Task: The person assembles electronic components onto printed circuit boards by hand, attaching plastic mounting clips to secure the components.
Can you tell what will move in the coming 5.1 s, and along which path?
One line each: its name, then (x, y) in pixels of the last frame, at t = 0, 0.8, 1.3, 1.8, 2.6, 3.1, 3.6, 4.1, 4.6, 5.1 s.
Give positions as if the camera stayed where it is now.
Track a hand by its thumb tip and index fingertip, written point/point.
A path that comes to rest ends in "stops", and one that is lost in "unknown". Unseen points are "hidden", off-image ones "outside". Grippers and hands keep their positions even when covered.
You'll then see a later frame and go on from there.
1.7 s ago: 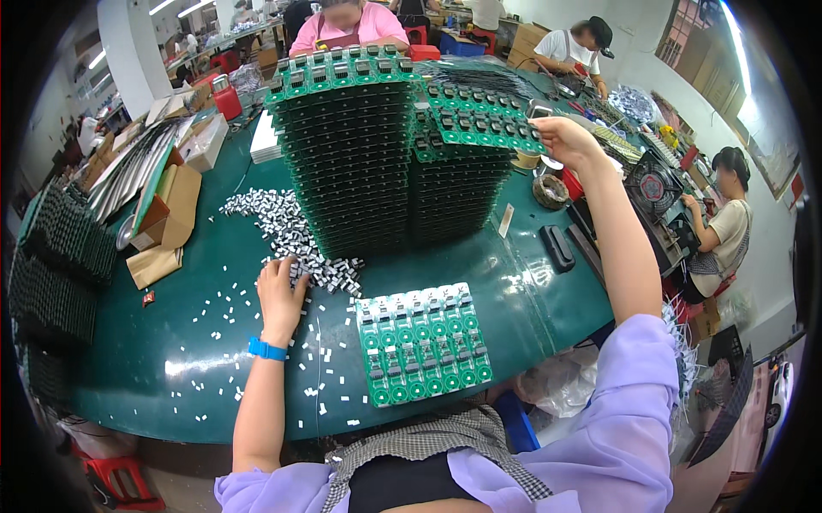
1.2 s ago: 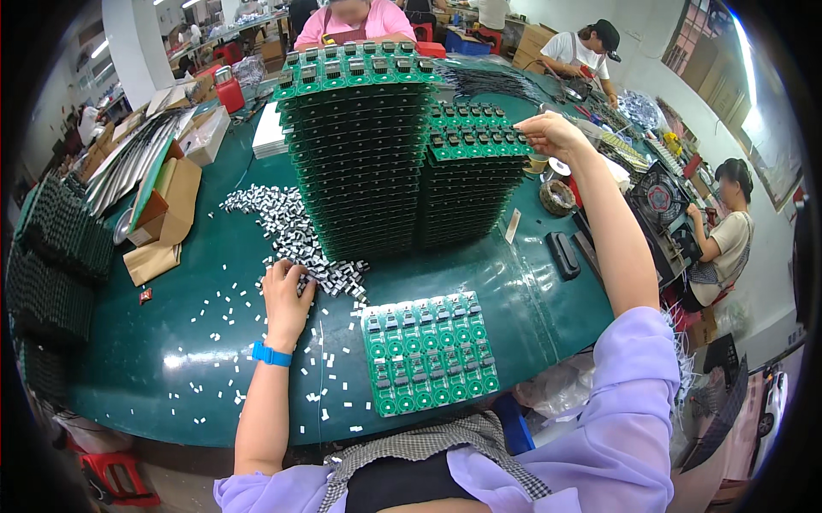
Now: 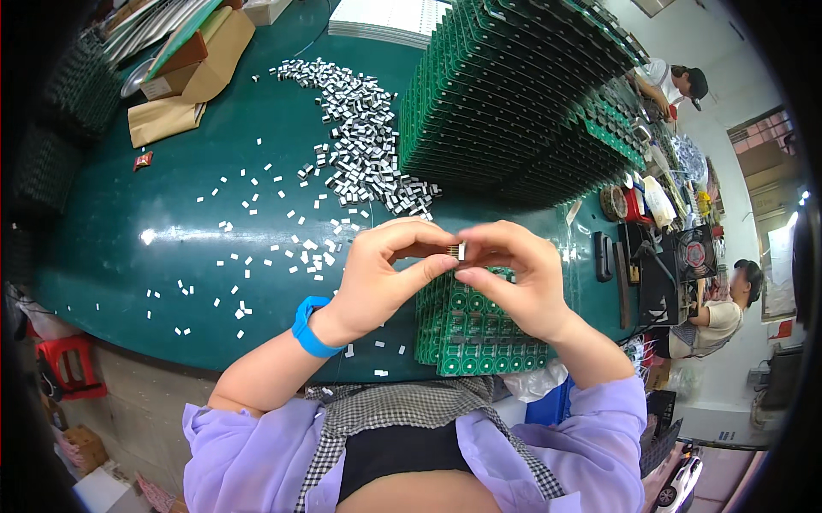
small black-and-white display component: (459, 251) (485, 297) (480, 255) (466, 279) stops
small black-and-white display component: hidden hidden hidden hidden (467, 257) (473, 263) (481, 284) (486, 277) (484, 287) (481, 285)
left hand: (451, 263)/(459, 244) (468, 302)/(476, 282) (432, 250)/(439, 238) (353, 204)/(355, 194) (455, 269)/(454, 257) (453, 270)/(456, 257) (464, 284)/(464, 274) (466, 284)/(464, 275) (347, 219)/(345, 206) (343, 212)/(350, 204)
right hand: (462, 271)/(462, 238) (483, 302)/(482, 283) (481, 271)/(487, 255) (477, 288)/(472, 276) (470, 269)/(473, 246) (477, 272)/(471, 255) (472, 296)/(475, 274) (484, 287)/(490, 270) (497, 296)/(491, 282) (499, 303)/(486, 283)

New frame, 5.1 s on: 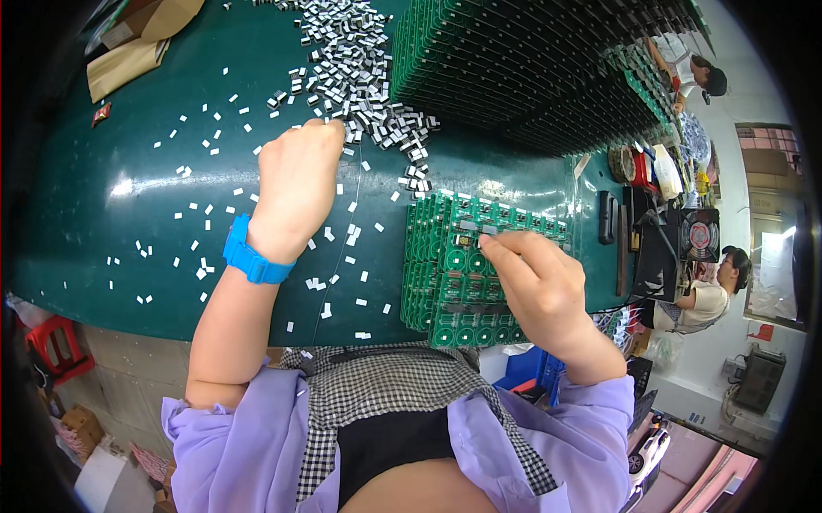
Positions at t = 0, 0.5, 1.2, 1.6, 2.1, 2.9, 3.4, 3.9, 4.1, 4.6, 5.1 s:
small black-and-white display component: hidden (484, 247) (501, 269) (508, 285) (502, 270) (509, 245) (507, 244) (513, 247) stops
small black-and-white display component: hidden hidden hidden hidden hidden hidden hidden (490, 251) (495, 268) (498, 273) (503, 307)
left hand: (319, 149)/(327, 139) (470, 252)/(482, 203) (476, 271)/(477, 257) (489, 286)/(493, 267) (477, 269)/(481, 257) (332, 155)/(340, 149) (392, 162)/(403, 150) (469, 254)/(475, 231) (476, 269)/(480, 251) (476, 279)/(478, 271) (481, 296)/(486, 284)
right hand: (503, 264)/(491, 240) (483, 260)/(494, 238) (489, 275)/(505, 253) (493, 292)/(503, 270) (496, 271)/(511, 260) (516, 251)/(517, 242) (518, 258)/(514, 242) (507, 266)/(514, 240) (490, 279)/(504, 250) (497, 284)/(496, 258) (484, 304)/(495, 283)

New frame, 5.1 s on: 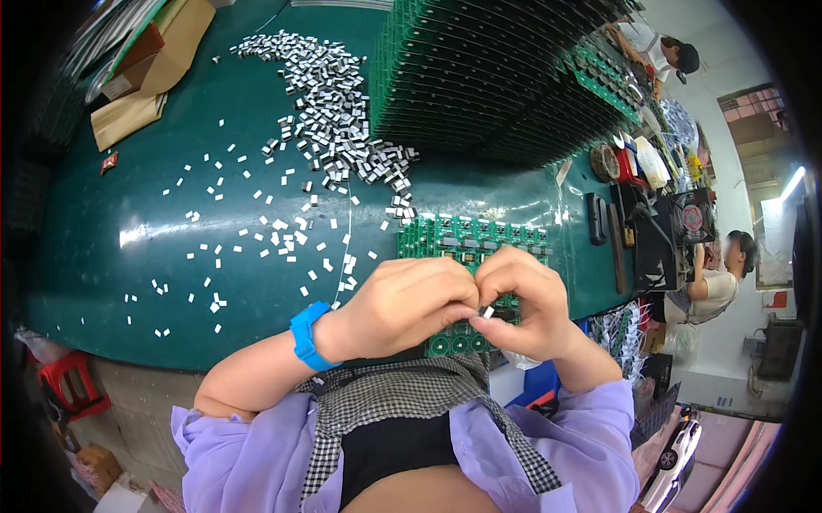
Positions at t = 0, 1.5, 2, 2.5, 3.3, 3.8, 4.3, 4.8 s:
small black-and-white display component: (485, 312) (507, 256) stops
small black-and-white display component: hidden hidden hidden (445, 236) (484, 291) (486, 305) stops
left hand: (467, 305)/(468, 293) (313, 196)/(312, 180) (343, 189)/(348, 175) (427, 242)/(434, 227) (464, 301)/(470, 284) (468, 307)/(467, 298) (477, 310)/(485, 290) (471, 304)/(469, 295)
right hand: (471, 313)/(477, 291) (515, 263)/(515, 254) (513, 267)/(512, 256) (516, 276)/(510, 255) (481, 302)/(494, 284) (477, 311)/(490, 291) (486, 311)/(495, 294) (486, 306)/(496, 291)

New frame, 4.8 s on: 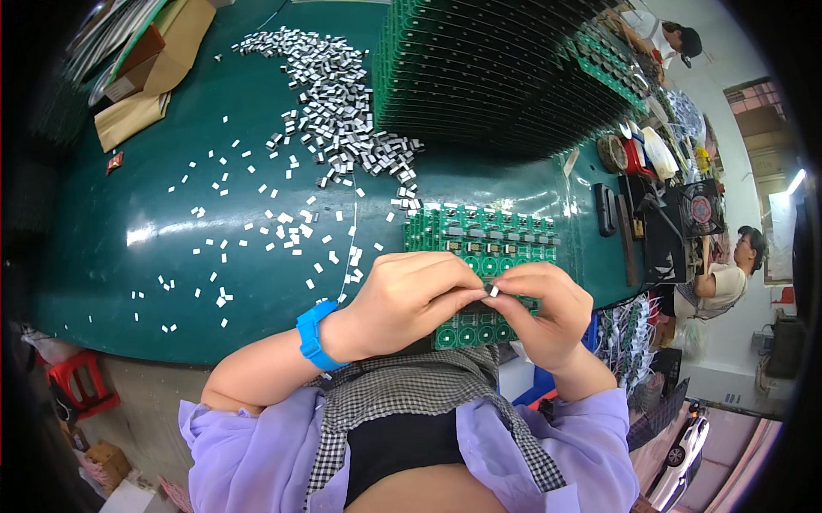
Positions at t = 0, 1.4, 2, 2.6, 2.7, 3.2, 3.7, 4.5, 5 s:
small black-and-white display component: (492, 291) (525, 247) stops
small black-and-white display component: hidden (343, 162) (505, 328) (510, 324) (510, 326) (509, 323) (508, 314) (537, 252) (539, 251)
left hand: (476, 295)/(473, 285) (333, 166)/(336, 158) (486, 327)/(502, 311) (490, 328)/(501, 321) (488, 326)/(499, 320) (493, 318)/(508, 297) (487, 318)/(496, 306) (327, 183)/(327, 174) (356, 198)/(357, 177)
right hand: (491, 296)/(501, 281) (533, 259)/(530, 247) (494, 333)/(507, 315) (496, 334)/(508, 314) (497, 335)/(510, 313) (496, 332)/(506, 315) (498, 326)/(514, 305) (542, 260)/(545, 249) (553, 269)/(558, 250)

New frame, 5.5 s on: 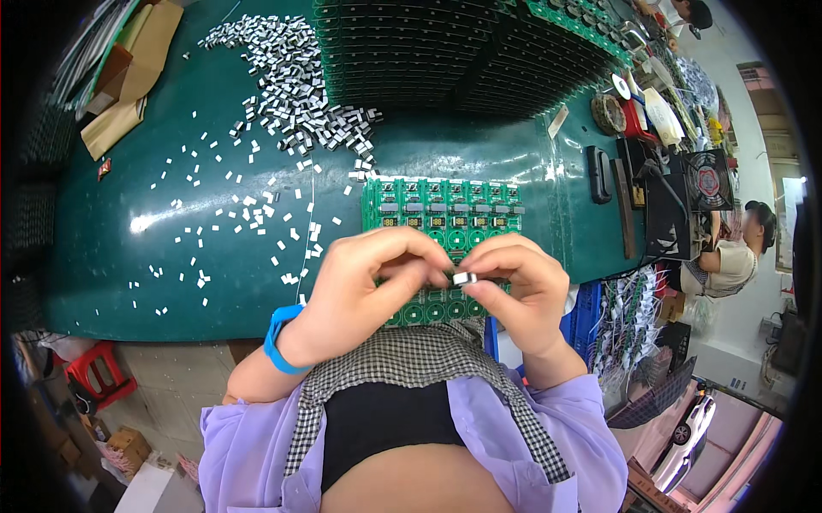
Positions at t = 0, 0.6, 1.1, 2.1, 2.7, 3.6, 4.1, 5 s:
small black-and-white display component: (464, 278) (469, 278) (471, 296) (467, 285) (517, 223) stops
small black-and-white display component: hidden hidden hidden hidden hidden (411, 253) (425, 292) (427, 302)
left hand: (420, 274)/(431, 260) (447, 287)/(449, 272) (449, 296)/(452, 289) (445, 291)/(450, 278) (302, 148)/(304, 138) (398, 261)/(408, 226) (406, 295)/(406, 269) (411, 304)/(404, 293)
right hand: (460, 290)/(463, 264) (464, 287)/(477, 267) (461, 301)/(472, 282) (463, 289)/(477, 277) (527, 230)/(530, 218) (451, 282)/(455, 247) (425, 300)/(429, 278) (416, 306)/(423, 286)

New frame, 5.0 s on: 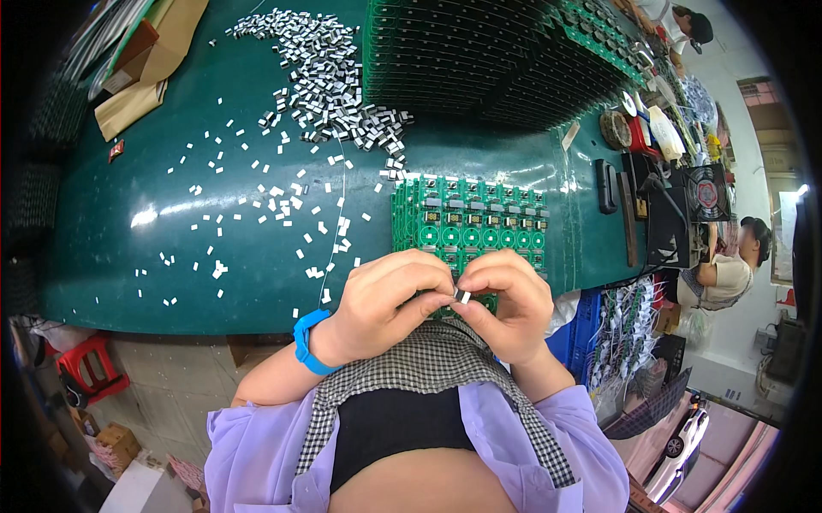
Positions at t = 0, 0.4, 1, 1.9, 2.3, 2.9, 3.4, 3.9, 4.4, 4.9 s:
small black-and-white display component: (462, 296) (473, 297) (451, 246) (438, 290) hidden hidden hidden (434, 290) (434, 290) hidden
small black-and-white display component: hidden hidden hidden (358, 193) (436, 305) (461, 331) (460, 324) (462, 296) (455, 288) hidden
left hand: (448, 298)/(443, 286) (449, 303)/(462, 280) (313, 141)/(317, 123) (351, 202)/(356, 182) (420, 311)/(428, 288) (444, 328)/(447, 311) (444, 325)/(440, 314) (315, 159)/(318, 131) (312, 158)/(318, 154) (439, 326)/(451, 301)
right hand: (451, 300)/(461, 280) (468, 302)/(475, 286) (459, 252)/(459, 238) (454, 298)/(442, 287) (442, 315)/(449, 292) (449, 331)/(455, 314) (457, 323)/(466, 312) (472, 301)/(471, 289) (472, 299)/(460, 283) (455, 334)/(463, 305)

